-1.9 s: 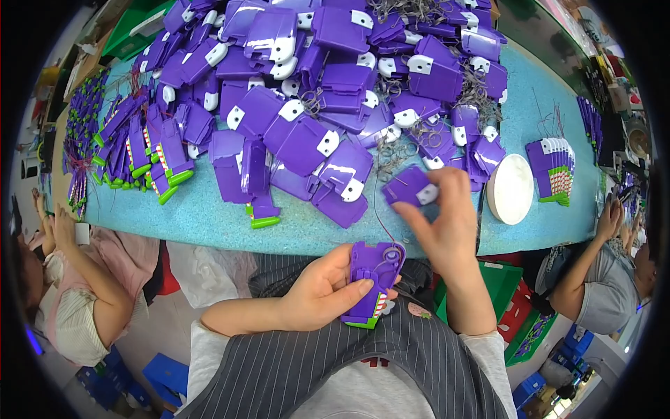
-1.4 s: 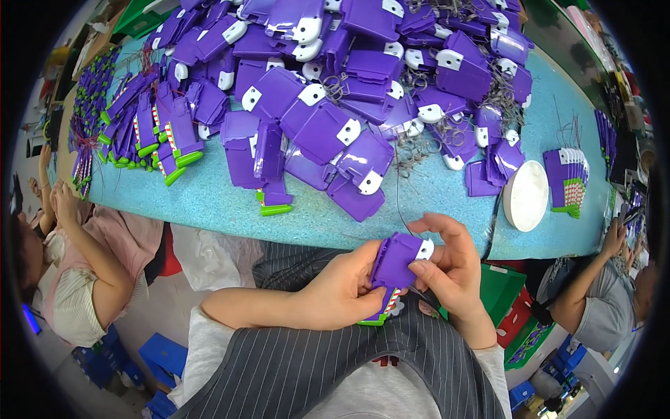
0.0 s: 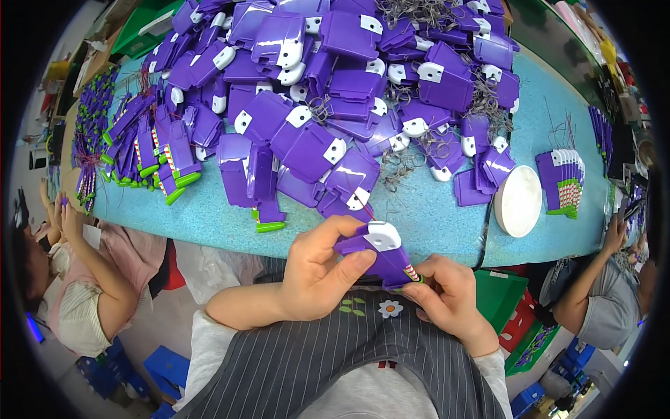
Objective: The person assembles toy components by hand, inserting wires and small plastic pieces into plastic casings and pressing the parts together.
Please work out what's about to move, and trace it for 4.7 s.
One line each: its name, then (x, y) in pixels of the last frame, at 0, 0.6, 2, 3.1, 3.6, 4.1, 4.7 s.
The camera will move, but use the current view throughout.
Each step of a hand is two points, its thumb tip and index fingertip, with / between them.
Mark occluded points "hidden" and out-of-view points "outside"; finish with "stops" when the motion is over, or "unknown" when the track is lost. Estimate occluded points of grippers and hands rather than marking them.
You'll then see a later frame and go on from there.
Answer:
purple toy leg assembly with green foot: (389, 264) (390, 273) (569, 175) (569, 182) stops
purple cover with white corner: (375, 247) (388, 257) (567, 165) hidden hidden hidden hidden
open purple casing half: hidden hidden hidden (242, 237) (269, 172) (324, 220) (349, 241)
purple striped leg piece with green foot and wire: (269, 213) (269, 213) (269, 213) (269, 213) (384, 264) (326, 266) (339, 285)
left hand: (375, 258)/(378, 241) (387, 264)/(387, 249) (331, 195)/(346, 171) (234, 243)/(250, 223) (259, 172)/(277, 157) (313, 231)/(335, 206) (342, 260)/(361, 228)
right hand: (400, 292)/(410, 277) (400, 279)/(403, 270) (560, 172)/(576, 168) (334, 259)/(317, 224) (410, 293)/(418, 263) (379, 289)/(370, 246) (393, 251)/(394, 240)

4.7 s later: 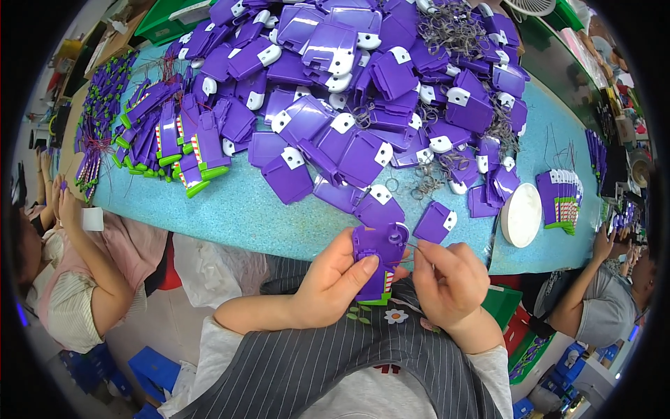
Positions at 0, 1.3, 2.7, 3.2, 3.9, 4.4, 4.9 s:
open purple casing half: (379, 244) (382, 244) (348, 250) (379, 242) (430, 257) (429, 295) (395, 272)
purple striped leg piece with green foot and wire: (375, 284) (386, 290) (373, 295) (404, 280) (435, 302) (421, 316) (393, 315)
small metal torsion spring: hidden hidden (397, 182) (532, 237) (459, 265) (444, 295) (411, 262)
purple cover with white corner: (434, 222) (434, 222) (434, 222) (434, 222) (434, 222) (434, 222) (452, 275)
left hand: (373, 262)/(389, 233) (382, 265)/(391, 234) (347, 271)/(358, 235) (376, 262)/(391, 231) (420, 280)/(437, 248) (419, 311)/(431, 298) (393, 300)/(407, 264)
right hand: (418, 255)/(423, 244) (402, 265)/(407, 234) (409, 204)/(407, 182) (539, 245)/(536, 248) (467, 269)/(468, 266) (453, 293)/(462, 285) (458, 275)/(465, 263)

